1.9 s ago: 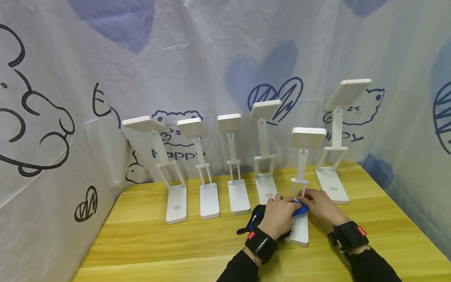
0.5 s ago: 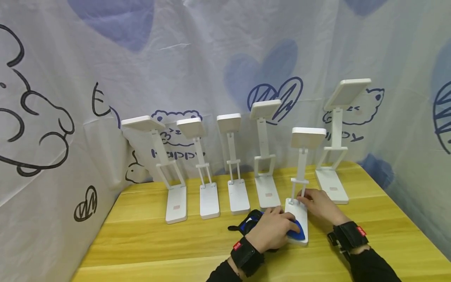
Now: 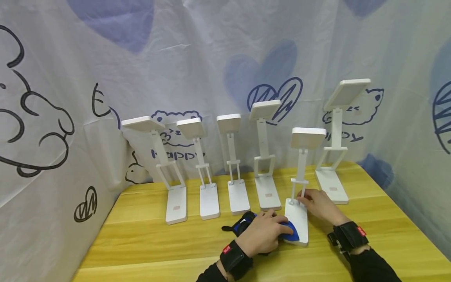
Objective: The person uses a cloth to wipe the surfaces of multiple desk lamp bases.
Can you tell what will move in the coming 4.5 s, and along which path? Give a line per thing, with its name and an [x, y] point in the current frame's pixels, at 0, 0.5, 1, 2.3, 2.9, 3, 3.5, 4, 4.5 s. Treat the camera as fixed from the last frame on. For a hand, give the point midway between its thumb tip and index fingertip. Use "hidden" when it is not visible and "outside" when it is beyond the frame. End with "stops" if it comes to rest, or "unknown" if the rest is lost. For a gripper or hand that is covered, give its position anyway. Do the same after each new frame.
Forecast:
blue and black cloth: [266, 228] [257, 229] [244, 230] [240, 230] [239, 231] [239, 230] [239, 230] [239, 231] hidden
small white folding desk lamp: [300, 182] [300, 181] [300, 182] [300, 181] [301, 176] [302, 174] [301, 170] [300, 164] [298, 157]
left hand: [282, 229] [272, 227] [258, 224] stops
right hand: [292, 196] [292, 196] [293, 197] [279, 226] [285, 222] [286, 220] [287, 215] [287, 205] [286, 199]

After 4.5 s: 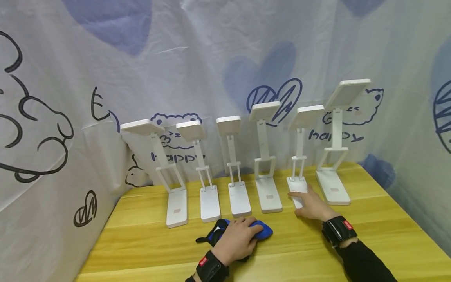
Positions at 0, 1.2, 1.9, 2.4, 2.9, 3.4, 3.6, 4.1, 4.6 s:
large white folding desk lamp: [336, 150] [336, 150] [336, 150] [336, 150] [336, 149] [337, 152] [338, 154] [341, 158] [341, 165]
right hand: [287, 200] [299, 183] [318, 168] [335, 156] [331, 149] [334, 150] [336, 153] [339, 159] [335, 168]

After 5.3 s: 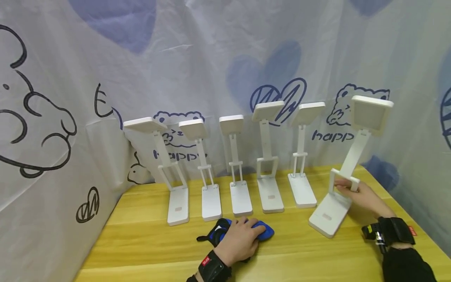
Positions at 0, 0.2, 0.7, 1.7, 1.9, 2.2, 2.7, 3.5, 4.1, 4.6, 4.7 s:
blue and black cloth: [241, 233] [241, 233] [241, 233] [261, 234] [274, 230] [285, 224] [293, 220] [304, 216] [305, 216] [302, 219] [301, 220]
large white folding desk lamp: [345, 175] [346, 177] [343, 183] [336, 189] stops
left hand: [261, 229] [261, 229] [261, 229] [278, 221] [287, 216] [298, 211] [308, 214] [322, 217] [322, 218] [321, 221] [319, 223]
right hand: [329, 181] [330, 183] [325, 192] [319, 202] stops

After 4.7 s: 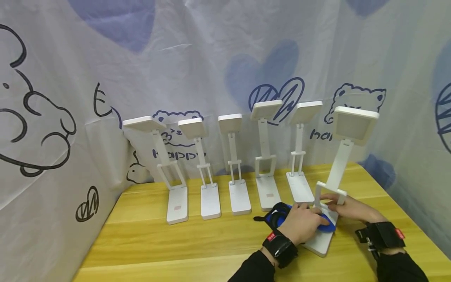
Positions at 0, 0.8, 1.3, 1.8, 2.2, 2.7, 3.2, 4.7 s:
blue and black cloth: [300, 218] [292, 228] [291, 229] [299, 221] [302, 217] [304, 214] [304, 215] [289, 232]
left hand: [317, 221] [307, 235] [308, 232] [317, 223] [319, 218] [322, 215] [324, 219] [305, 240]

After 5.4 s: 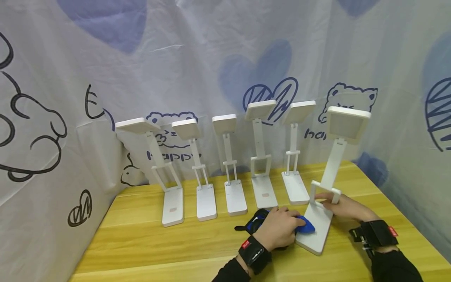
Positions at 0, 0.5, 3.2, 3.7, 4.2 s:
blue and black cloth: [280, 224] [290, 218] [291, 230] [284, 228] [287, 223]
left hand: [294, 222] [305, 217] [303, 240] [298, 233] [304, 222]

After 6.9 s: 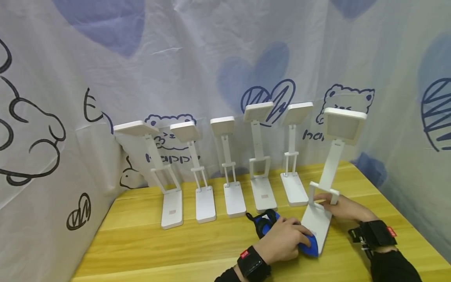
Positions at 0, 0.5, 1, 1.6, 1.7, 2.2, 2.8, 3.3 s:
blue and black cloth: [285, 233] [276, 233] [259, 233] [252, 233] [252, 233] [251, 233] [249, 233] [239, 237]
large white folding desk lamp: [324, 188] [325, 188] [325, 188] [325, 189] [325, 189] [325, 189] [334, 185] [339, 179]
left hand: [299, 241] [289, 235] [273, 229] [266, 228] [266, 228] [265, 228] [264, 229] [257, 233]
right hand: [310, 199] [310, 200] [323, 208] [305, 218] [299, 219] [293, 236] [304, 233] [308, 227]

